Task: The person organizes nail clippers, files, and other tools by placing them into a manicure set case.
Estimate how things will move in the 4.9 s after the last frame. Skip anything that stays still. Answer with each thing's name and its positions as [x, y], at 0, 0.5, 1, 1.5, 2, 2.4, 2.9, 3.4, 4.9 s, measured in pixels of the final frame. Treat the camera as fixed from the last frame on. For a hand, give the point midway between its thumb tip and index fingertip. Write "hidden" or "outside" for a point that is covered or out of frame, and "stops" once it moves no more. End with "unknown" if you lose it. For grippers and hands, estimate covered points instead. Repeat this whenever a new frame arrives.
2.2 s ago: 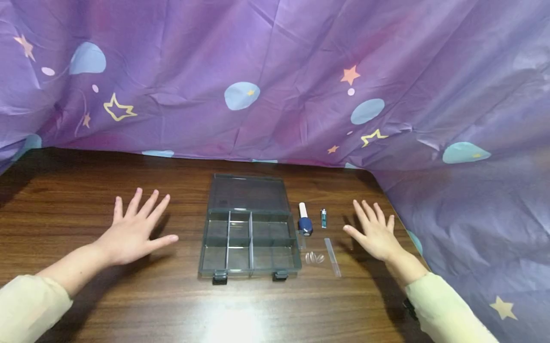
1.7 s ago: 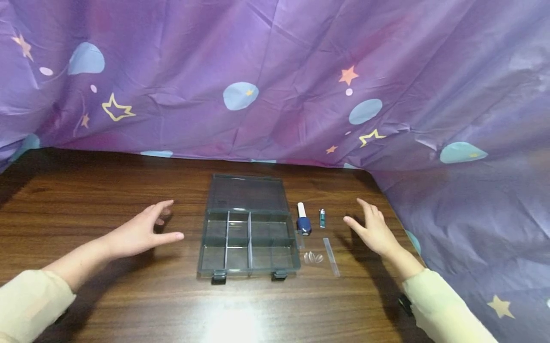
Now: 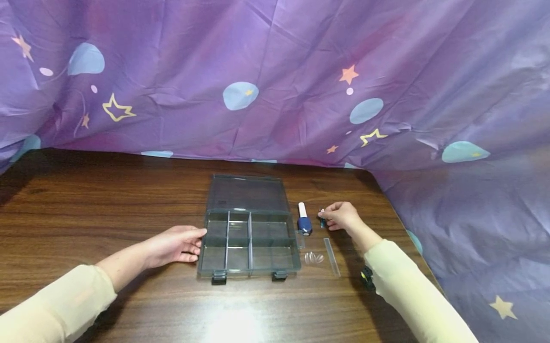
small metal nail clipper: [323, 219] [321, 218] [321, 215] [310, 211] [286, 212] [264, 216] [250, 221] [239, 232] [239, 232]
right hand: [328, 213] [330, 215] [328, 210] [318, 206] [294, 208] [274, 211] [261, 217] [260, 218] [317, 216]

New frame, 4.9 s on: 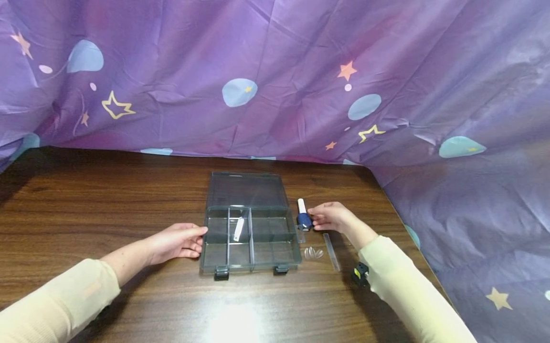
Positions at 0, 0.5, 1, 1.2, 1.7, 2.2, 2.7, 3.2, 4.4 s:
blue nail polish bottle with white cap: [303, 216] [303, 216] [300, 217] [299, 217] [302, 216] [306, 213] [302, 215] [293, 221] [283, 238]
right hand: [316, 212] [309, 216] [304, 217] [305, 217] [309, 215] [314, 211] [311, 212] [302, 220] [292, 236]

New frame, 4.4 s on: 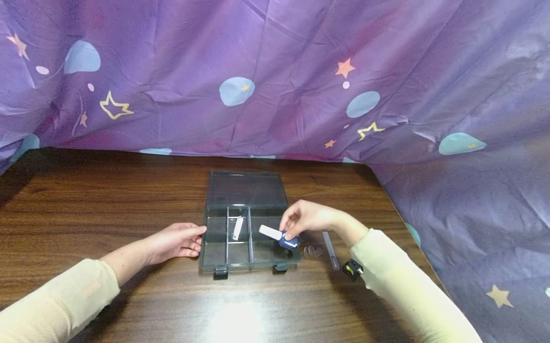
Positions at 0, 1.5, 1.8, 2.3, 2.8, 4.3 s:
blue nail polish bottle with white cap: [281, 237] [276, 255] stops
translucent glass nail file: [331, 251] [331, 250] [333, 247] [332, 244] [333, 236] [274, 215]
right hand: [291, 235] [336, 241] [334, 243] [334, 241] [335, 231] [278, 212]

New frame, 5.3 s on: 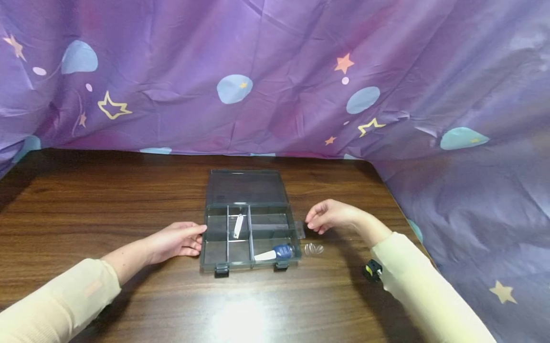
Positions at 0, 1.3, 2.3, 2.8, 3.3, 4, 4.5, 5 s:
clear artificial nail tip: [320, 249] [318, 247] [271, 233] [248, 238] [232, 250] stops
right hand: [315, 225] [328, 245] [282, 233] [261, 237] [261, 233] [314, 233] [320, 245] [319, 245]

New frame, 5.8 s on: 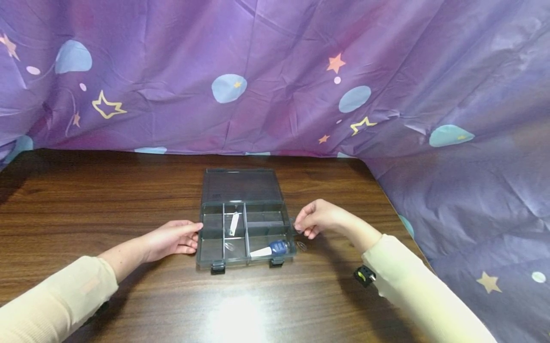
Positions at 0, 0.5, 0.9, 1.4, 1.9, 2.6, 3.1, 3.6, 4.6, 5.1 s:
clear artificial nail tip: [296, 229] [271, 231] [251, 236] hidden hidden hidden hidden [253, 242] [243, 248] [238, 250]
right hand: [304, 227] [279, 227] [260, 231] [254, 232] [262, 233] [268, 237] [263, 243] [262, 240] unknown

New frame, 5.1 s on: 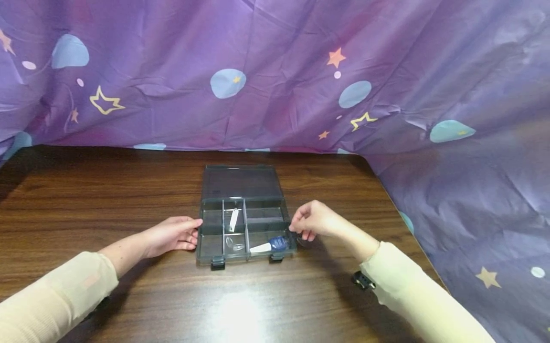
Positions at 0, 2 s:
clear artificial nail tip: [301, 242] [280, 227]
right hand: [299, 228] [289, 223]

